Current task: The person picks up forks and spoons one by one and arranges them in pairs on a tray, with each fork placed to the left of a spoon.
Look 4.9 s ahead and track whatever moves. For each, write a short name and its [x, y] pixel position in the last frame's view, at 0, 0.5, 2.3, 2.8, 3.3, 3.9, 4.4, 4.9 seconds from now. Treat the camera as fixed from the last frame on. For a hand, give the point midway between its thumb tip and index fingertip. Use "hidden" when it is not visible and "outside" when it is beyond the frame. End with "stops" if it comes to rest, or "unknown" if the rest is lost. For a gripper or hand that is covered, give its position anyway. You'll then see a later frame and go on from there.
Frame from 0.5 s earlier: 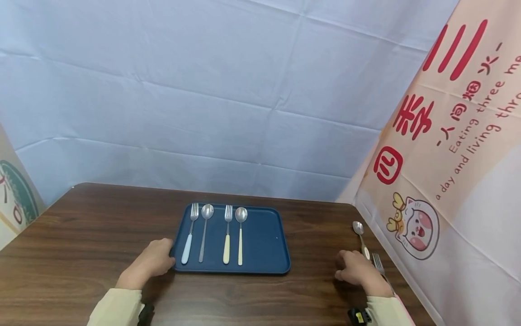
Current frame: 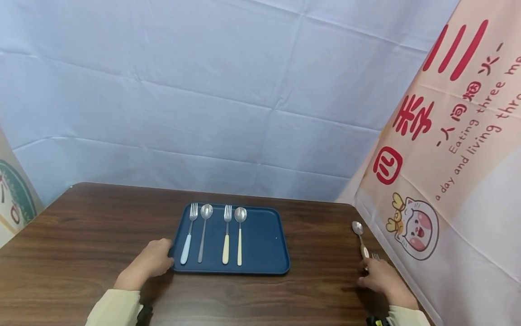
pink-handled fork: [392, 291] [392, 291] [388, 290] [384, 282] [381, 274] [354, 262] [330, 258] [316, 253]

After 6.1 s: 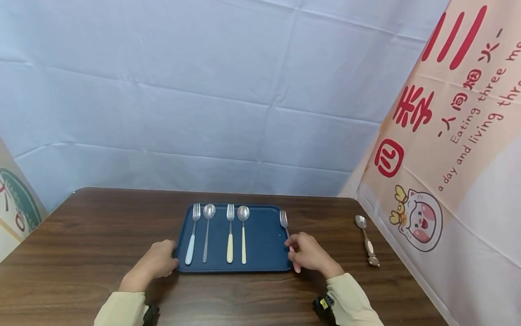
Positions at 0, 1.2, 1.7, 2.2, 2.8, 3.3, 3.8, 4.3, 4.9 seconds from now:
pink-handled fork: [290, 241] [269, 236] stops
right hand: [294, 249] [273, 244] [268, 243] [267, 243] [268, 244] [268, 243] [271, 243] stops

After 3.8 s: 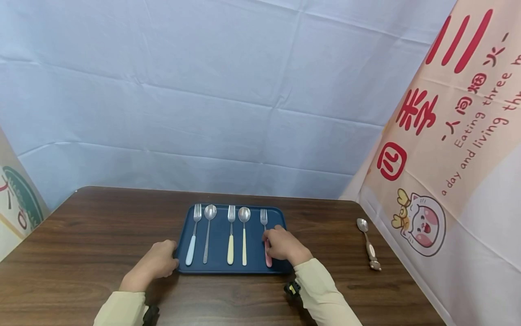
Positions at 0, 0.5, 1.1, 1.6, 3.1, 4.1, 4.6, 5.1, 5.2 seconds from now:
right hand: [272, 245] [272, 245] [275, 246] [283, 242] [332, 248] [357, 248] [365, 251] [369, 253] [369, 254]

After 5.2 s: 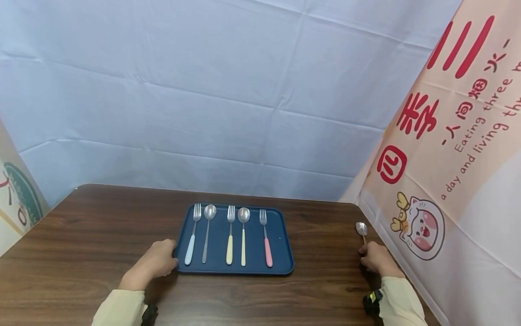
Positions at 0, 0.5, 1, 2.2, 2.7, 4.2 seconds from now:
spoon with ornamental handle: [366, 246] [366, 247] [367, 245] [351, 241] [340, 239] [305, 237]
right hand: [368, 256] [369, 257] [369, 254] [352, 250] [341, 248] [306, 247]

